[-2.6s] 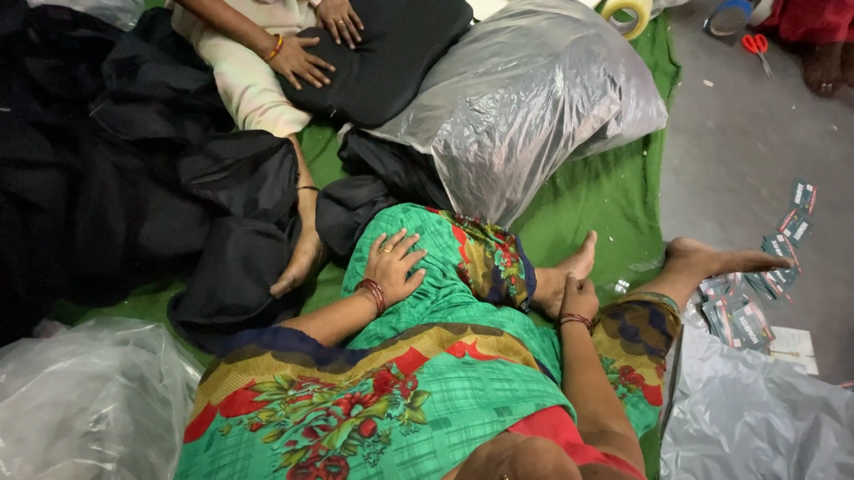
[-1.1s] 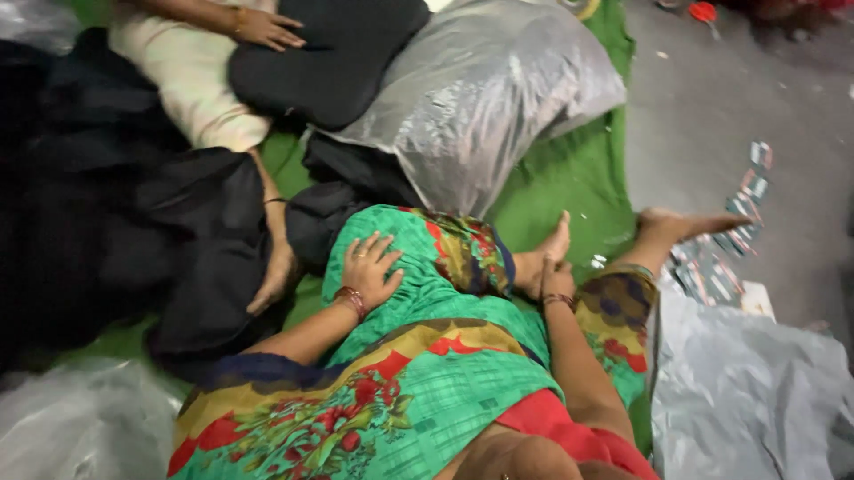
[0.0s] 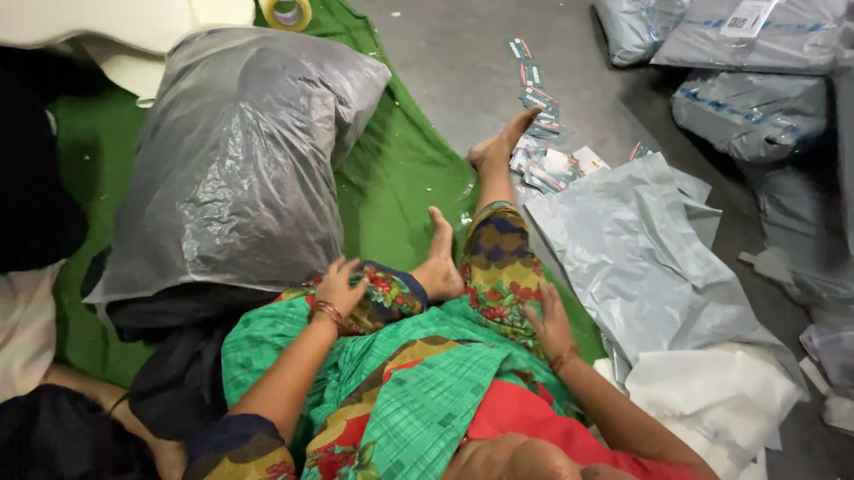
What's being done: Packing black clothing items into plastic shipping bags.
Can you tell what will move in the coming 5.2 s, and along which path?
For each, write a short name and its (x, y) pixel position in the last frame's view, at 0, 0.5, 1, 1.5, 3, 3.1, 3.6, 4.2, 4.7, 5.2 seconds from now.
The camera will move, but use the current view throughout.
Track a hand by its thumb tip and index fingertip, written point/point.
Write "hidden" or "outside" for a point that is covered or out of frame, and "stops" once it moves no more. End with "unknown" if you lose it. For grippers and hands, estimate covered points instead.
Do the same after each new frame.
left hand: (368, 280)/(357, 260) (381, 289)/(374, 274) (385, 292)/(378, 282) (388, 289)/(381, 279) stops
right hand: (523, 305)/(540, 278) (517, 351)/(494, 329) (518, 359)/(499, 335) (520, 353)/(503, 335) stops

